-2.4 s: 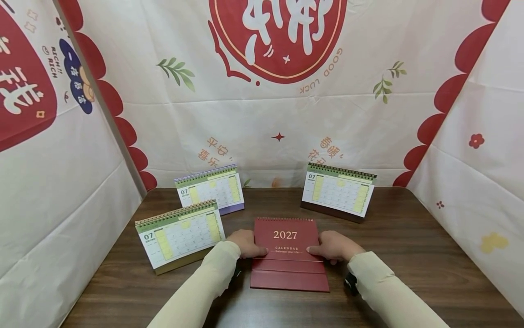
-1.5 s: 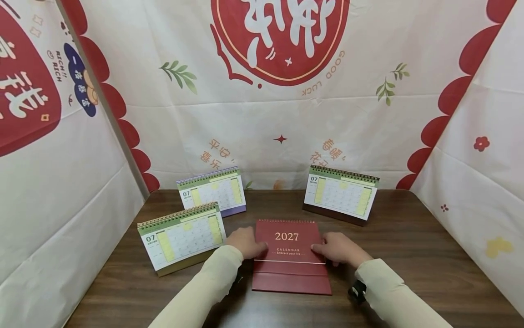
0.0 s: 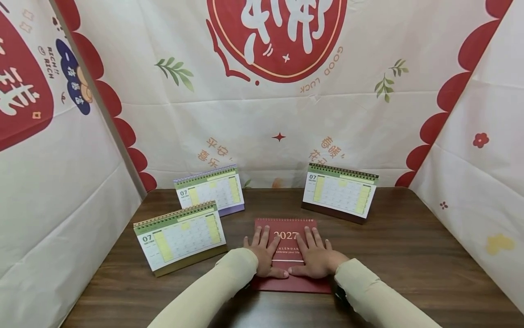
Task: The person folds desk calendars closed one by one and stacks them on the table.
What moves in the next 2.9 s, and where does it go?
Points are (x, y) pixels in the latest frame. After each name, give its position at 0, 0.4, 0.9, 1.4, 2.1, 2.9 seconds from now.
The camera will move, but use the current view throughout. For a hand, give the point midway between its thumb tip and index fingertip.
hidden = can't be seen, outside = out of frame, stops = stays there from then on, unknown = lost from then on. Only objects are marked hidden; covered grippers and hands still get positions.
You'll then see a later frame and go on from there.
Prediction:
left hand: (292, 255) (292, 254) (292, 254) (281, 241) (265, 248) (267, 242)

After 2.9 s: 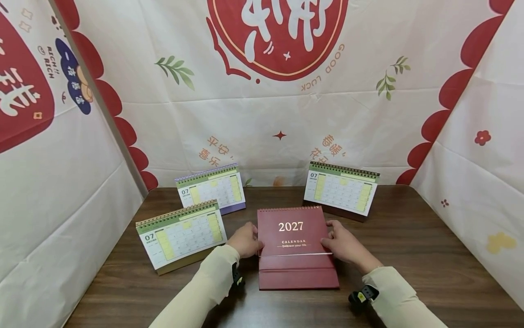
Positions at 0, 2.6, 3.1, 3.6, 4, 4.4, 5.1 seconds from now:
red 2027 desk calendar: (295, 247) (376, 265) stops
left hand: (269, 241) (354, 275) (328, 230) (310, 186) (316, 179) (319, 184) (315, 192)

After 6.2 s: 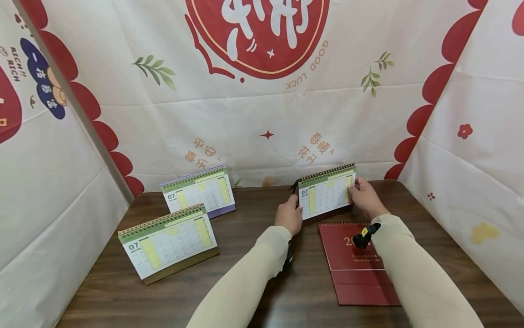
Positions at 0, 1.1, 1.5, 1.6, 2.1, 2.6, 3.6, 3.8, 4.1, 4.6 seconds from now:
left hand: (309, 203) (310, 210) (311, 211) (311, 211) (313, 214) (298, 198) (310, 196) (313, 196) (316, 195) (322, 187)

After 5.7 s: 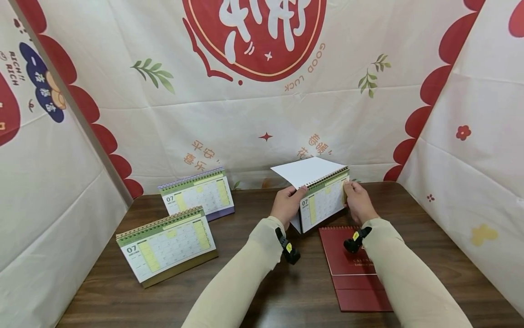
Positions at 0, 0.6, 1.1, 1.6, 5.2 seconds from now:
right hand: (353, 182) (353, 182) (353, 182) (353, 182) (371, 175)

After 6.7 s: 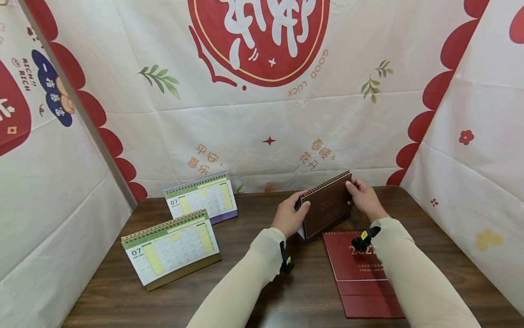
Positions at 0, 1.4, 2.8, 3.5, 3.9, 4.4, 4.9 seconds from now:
brown 2027 desk calendar: (326, 206) (321, 206) (289, 213) (283, 238) (279, 253) (279, 262) (280, 267)
left hand: (317, 195) (312, 195) (265, 189) (257, 231) (257, 245) (254, 256) (254, 256)
right hand: (354, 180) (349, 179) (319, 196) (314, 219) (311, 236) (313, 245) (314, 250)

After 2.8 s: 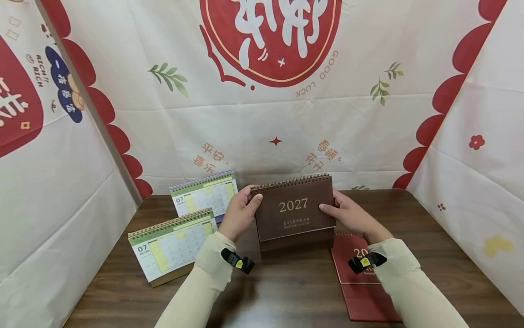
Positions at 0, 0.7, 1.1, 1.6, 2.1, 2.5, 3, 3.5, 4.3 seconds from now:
brown 2027 desk calendar: (295, 214) (288, 239) (284, 254) (284, 263) (284, 268) (284, 268) (284, 267) (284, 267) hidden
left hand: (272, 190) (263, 231) (262, 245) (258, 256) (258, 256) (277, 249) (286, 256) (286, 257) unknown
right hand: (326, 198) (320, 221) (317, 237) (318, 246) (319, 252) (308, 238) (299, 251) (297, 251) unknown

